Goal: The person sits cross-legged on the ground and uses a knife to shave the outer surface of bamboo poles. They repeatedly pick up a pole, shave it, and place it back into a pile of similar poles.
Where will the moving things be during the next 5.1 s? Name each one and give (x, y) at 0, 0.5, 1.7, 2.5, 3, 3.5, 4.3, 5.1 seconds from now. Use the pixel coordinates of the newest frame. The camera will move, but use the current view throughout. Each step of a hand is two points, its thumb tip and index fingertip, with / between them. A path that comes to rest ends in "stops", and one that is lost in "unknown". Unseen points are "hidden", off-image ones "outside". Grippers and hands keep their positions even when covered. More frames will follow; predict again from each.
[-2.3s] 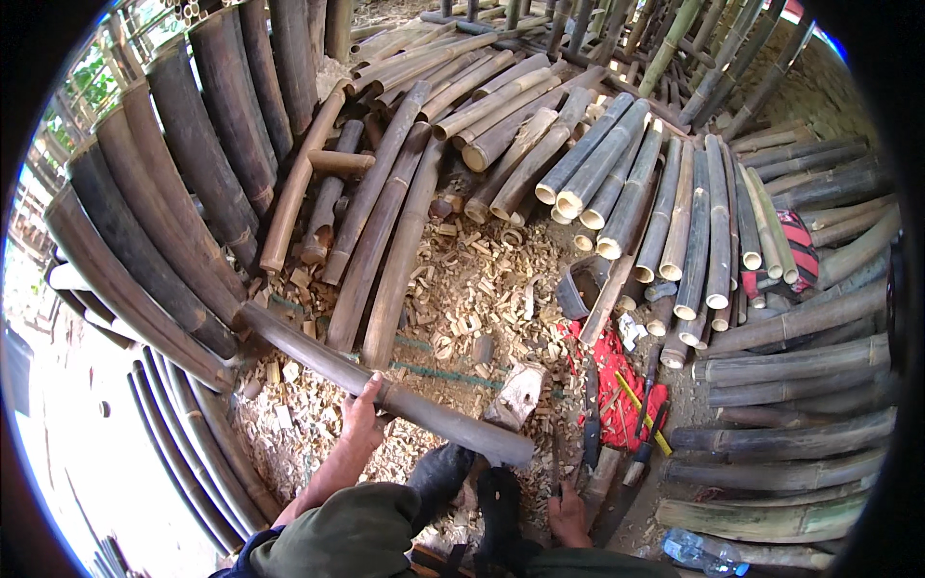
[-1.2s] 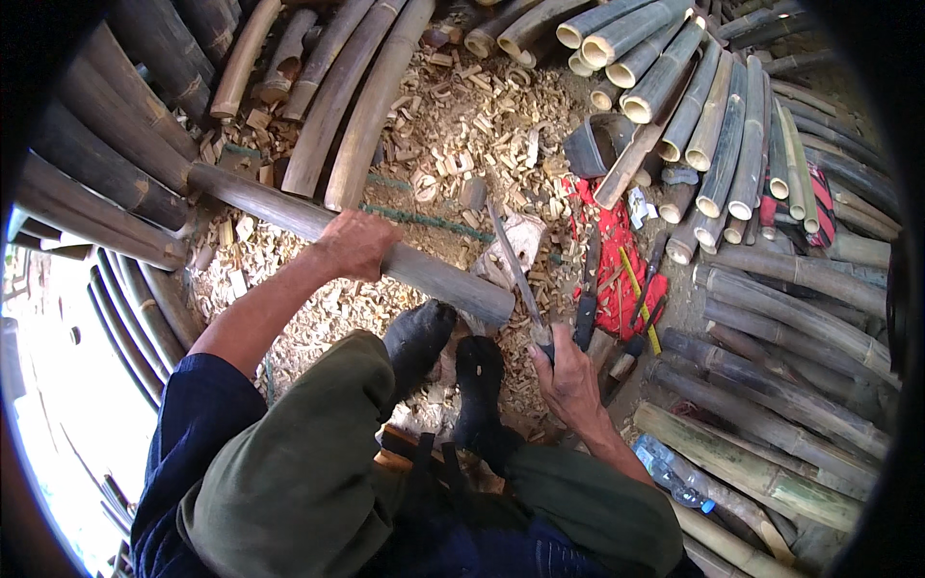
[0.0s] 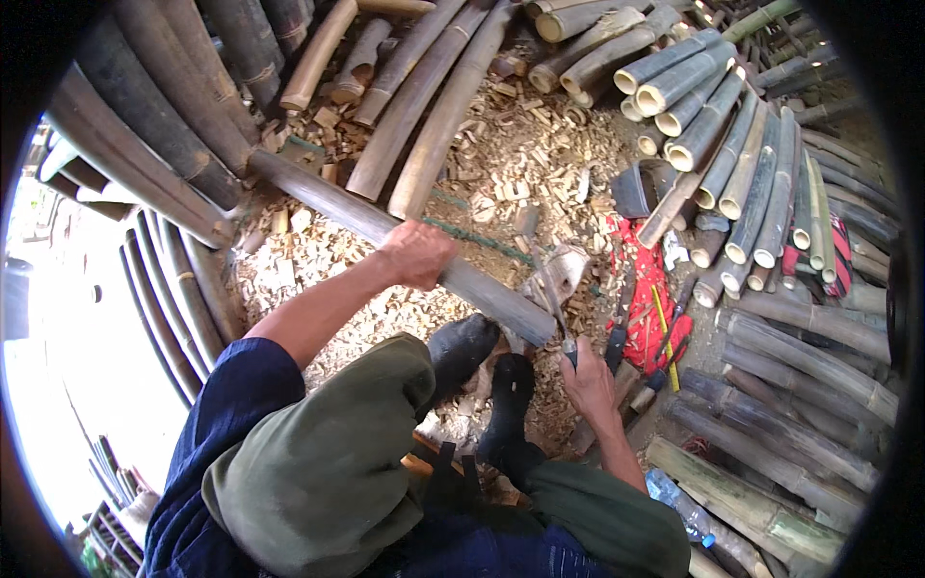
long knife with black handle: (555, 306) (572, 301) (573, 312) (555, 321) (555, 319) (557, 314) (559, 319) (565, 317)
left hand: (429, 271)/(437, 258) (430, 279)/(442, 267) (435, 284)/(432, 252) (439, 282)/(452, 266) (441, 278)/(452, 265) (448, 275)/(456, 266) (431, 294)/(440, 264) (440, 274)/(457, 252)
right hand: (562, 356)/(576, 344) (568, 351)/(580, 332) (576, 367)/(590, 348) (561, 368)/(581, 354) (568, 364)/(584, 357) (574, 358)/(590, 354) (573, 363)/(589, 354) (579, 362)/(596, 350)

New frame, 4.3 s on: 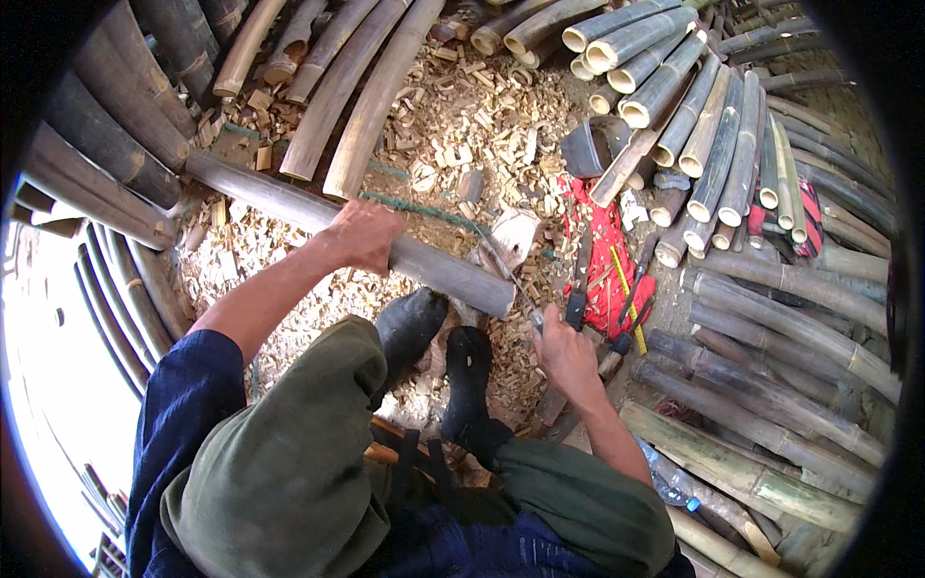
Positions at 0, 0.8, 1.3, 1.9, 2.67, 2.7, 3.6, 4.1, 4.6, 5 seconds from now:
long knife with black handle: (515, 286) (521, 284) (518, 285) (501, 262) (517, 272) (510, 257) (510, 251) (515, 288) stops
left hand: (379, 269)/(386, 237) (387, 247)/(403, 223) (388, 250)/(397, 237) (381, 260)/(397, 230) (388, 251)/(399, 235) (388, 251)/(399, 234) (382, 277)/(397, 238) (386, 258)/(402, 231) (388, 248)/(403, 228) (396, 244)/(403, 230)

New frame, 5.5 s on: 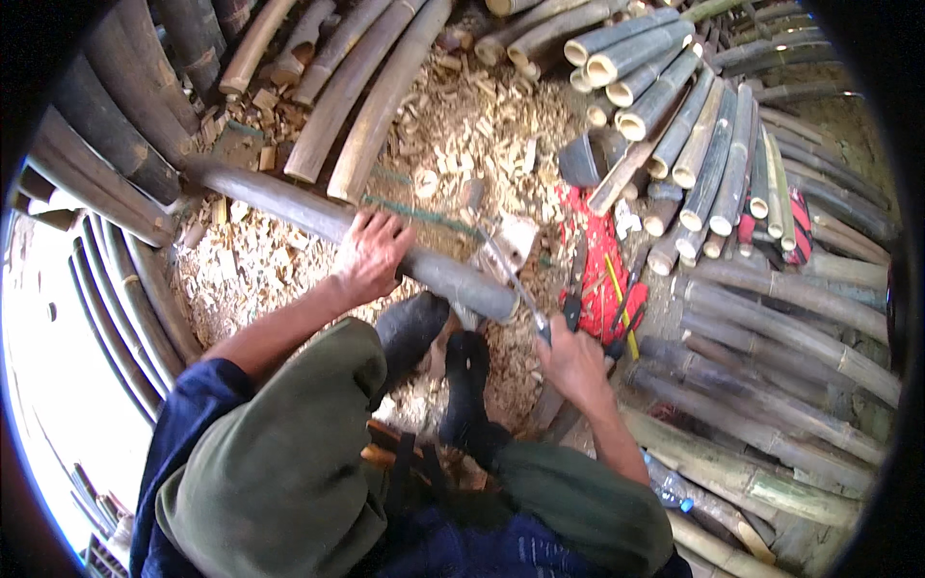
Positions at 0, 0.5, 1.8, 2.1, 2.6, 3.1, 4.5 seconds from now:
dark grey-brown bamboo pole: (344, 231) (339, 234) outside (272, 171) (332, 245) (350, 228) (339, 225)
long knife with black handle: (519, 288) (507, 277) (499, 284) (496, 283) (509, 285) (524, 278) (514, 273)
left hand: (392, 256)/(408, 232) (384, 252)/(394, 239) outside (219, 82)/(226, 92) (282, 214)/(266, 229) (373, 261)/(389, 233) (368, 252)/(384, 233)
right hand: (542, 334)/(560, 326) (531, 336)/(551, 329) (488, 329)/(507, 317) (490, 329)/(509, 316) (505, 335)/(521, 324) (513, 338)/(529, 315) (523, 335)/(542, 327)

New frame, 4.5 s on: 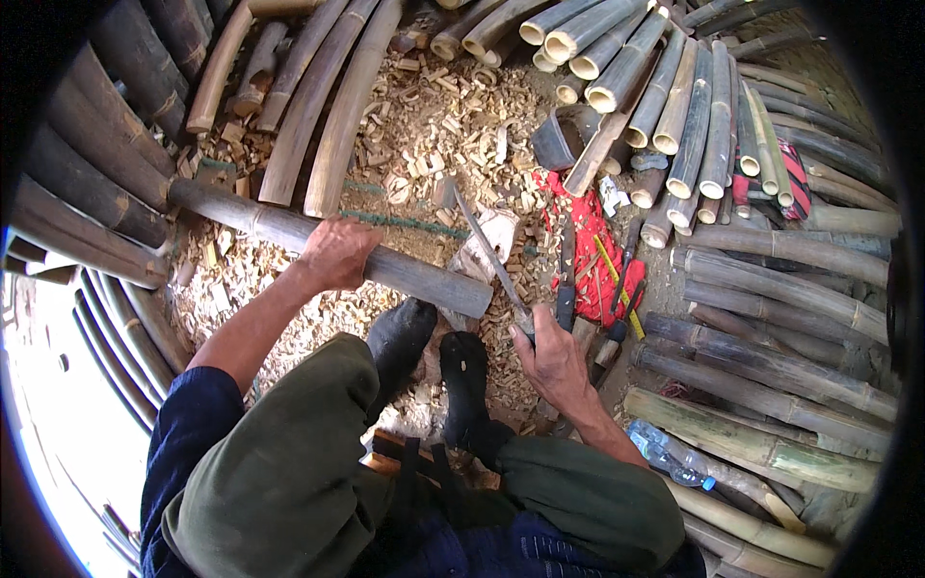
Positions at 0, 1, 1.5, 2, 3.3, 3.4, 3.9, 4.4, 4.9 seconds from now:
left hand: (356, 265)/(368, 245) (365, 253)/(377, 237) (364, 255)/(371, 243) (355, 278)/(372, 237) (362, 261)/(377, 233) (364, 258)/(378, 234) (367, 250)/(376, 235) (361, 270)/(372, 242) (364, 256)/(373, 242)
right hand: (516, 331)/(535, 320) (511, 325)/(527, 313) (511, 323)/(529, 313) (505, 313)/(526, 300) (513, 323)/(532, 311) (526, 322)/(540, 313) (527, 330)/(542, 319) (510, 325)/(533, 312) (506, 324)/(526, 312)

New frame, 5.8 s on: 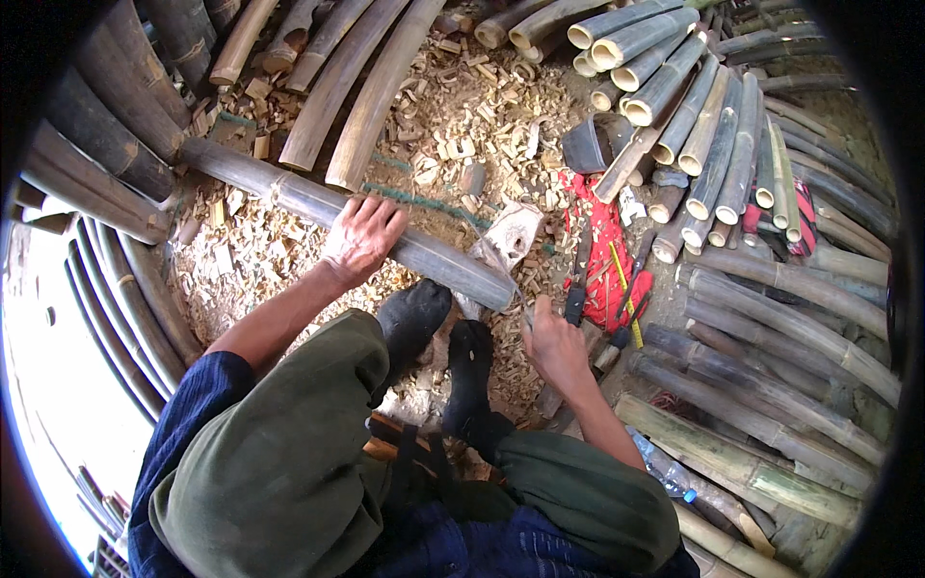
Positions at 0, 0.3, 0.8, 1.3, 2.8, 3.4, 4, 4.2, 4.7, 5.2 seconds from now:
long knife with black handle: (513, 286) (516, 246) (514, 285) (516, 283) (528, 263) (510, 274) (528, 249) (521, 281) (528, 274) (520, 253)
left hand: (390, 235)/(398, 213) (372, 258)/(383, 227) (382, 242)/(390, 222) (385, 242)/(397, 223) (377, 249)/(386, 228) (384, 229)/(394, 216) (384, 246)/(396, 220) (383, 252)/(393, 226) (382, 259)/(391, 231) (388, 297)/(379, 281)
right hand: (523, 321)/(543, 312) (521, 314)/(545, 304) (524, 322)/(545, 313) (537, 324)/(558, 313) (528, 316)/(549, 305) (534, 313)/(550, 300) (533, 318)/(553, 307) (537, 331)/(554, 320) (537, 330)/(553, 316) (526, 309)/(552, 282)

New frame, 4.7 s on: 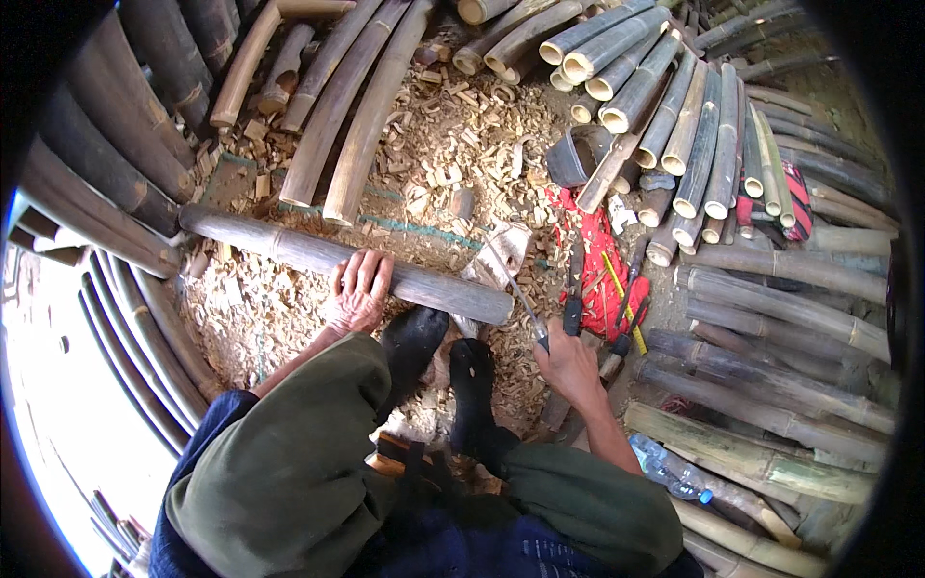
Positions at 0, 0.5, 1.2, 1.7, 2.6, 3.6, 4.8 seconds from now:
dark grey-brown bamboo pole: (344, 262) (337, 266) (350, 238) (546, 83) (652, 72) stops
long knife with black handle: (517, 292) (507, 273) (522, 267) stops
flat split bamboo strip: (611, 166) (611, 166) (611, 166) (611, 166) (611, 166) (706, 147) (760, 191)
left hand: (382, 287)/(388, 260) (390, 323)/(381, 309) (389, 276)/(383, 259) (472, 299)/(465, 244) (438, 341)/(441, 318) (433, 335)/(435, 312) (436, 328)/(434, 312)
right hand: (536, 347)/(550, 332) (525, 328)/(548, 299) (478, 358)/(505, 310) (521, 329)/(545, 297) (662, 96)/(667, 106) (709, 192)/(701, 192) (727, 249)/(749, 246)

